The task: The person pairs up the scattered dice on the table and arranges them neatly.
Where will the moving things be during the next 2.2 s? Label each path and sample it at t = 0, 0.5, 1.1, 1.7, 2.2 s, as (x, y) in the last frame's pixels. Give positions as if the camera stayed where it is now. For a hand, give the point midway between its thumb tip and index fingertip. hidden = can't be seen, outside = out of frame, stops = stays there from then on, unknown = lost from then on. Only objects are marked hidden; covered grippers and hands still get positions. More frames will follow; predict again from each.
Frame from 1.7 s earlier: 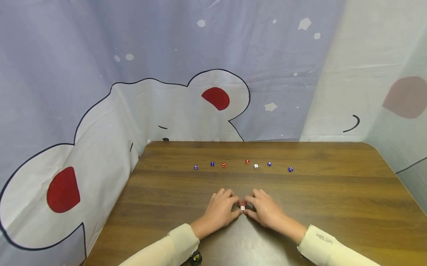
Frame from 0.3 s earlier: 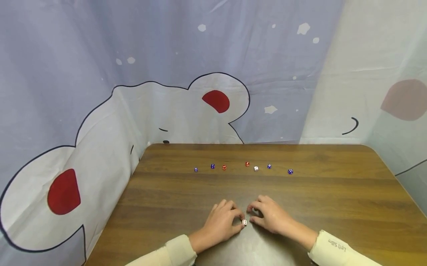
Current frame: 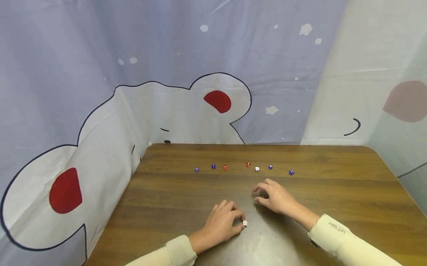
right hand: (252, 194) (254, 176) (254, 169) stops

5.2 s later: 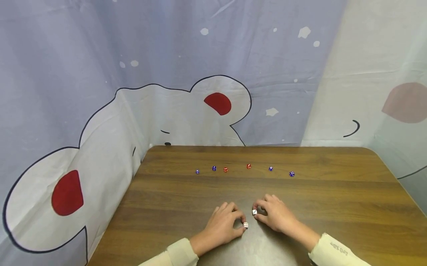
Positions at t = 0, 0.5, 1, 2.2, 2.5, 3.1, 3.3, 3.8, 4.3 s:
white die: (254, 212) (252, 219) (251, 224) (252, 229) stops
left hand: (242, 225) (242, 226) (242, 227) (243, 226) (239, 213) (226, 178) (224, 172) stops
right hand: (252, 212) (251, 219) (249, 224) (249, 229) stops

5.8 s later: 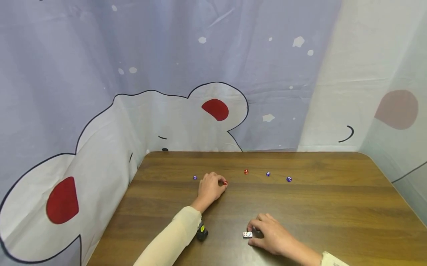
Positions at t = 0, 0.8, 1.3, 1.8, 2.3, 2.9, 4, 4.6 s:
red die: (225, 183) (229, 193) (234, 203) (237, 209) (239, 212) (241, 215) stops
red die: (246, 171) (246, 171) (246, 171) (246, 171) (246, 171) (246, 171) (246, 173) (246, 182)
left hand: (224, 183) (228, 194) (233, 203) (235, 210) (237, 212) (238, 215) stops
right hand: (246, 236) (247, 225) (250, 211) (251, 195) (250, 183) (246, 174) (243, 173) (244, 183)

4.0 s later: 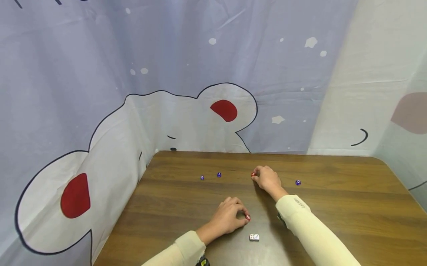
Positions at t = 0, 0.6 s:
red die: (254, 175) (254, 184)
right hand: (251, 175) (251, 185)

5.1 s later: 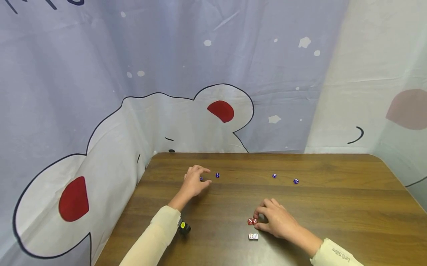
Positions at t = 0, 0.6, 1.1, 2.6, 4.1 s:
blue die: (202, 179) (202, 179) (200, 179) (208, 185) (223, 195)
left hand: (209, 175) (201, 176) (199, 177) (207, 184) (222, 194)

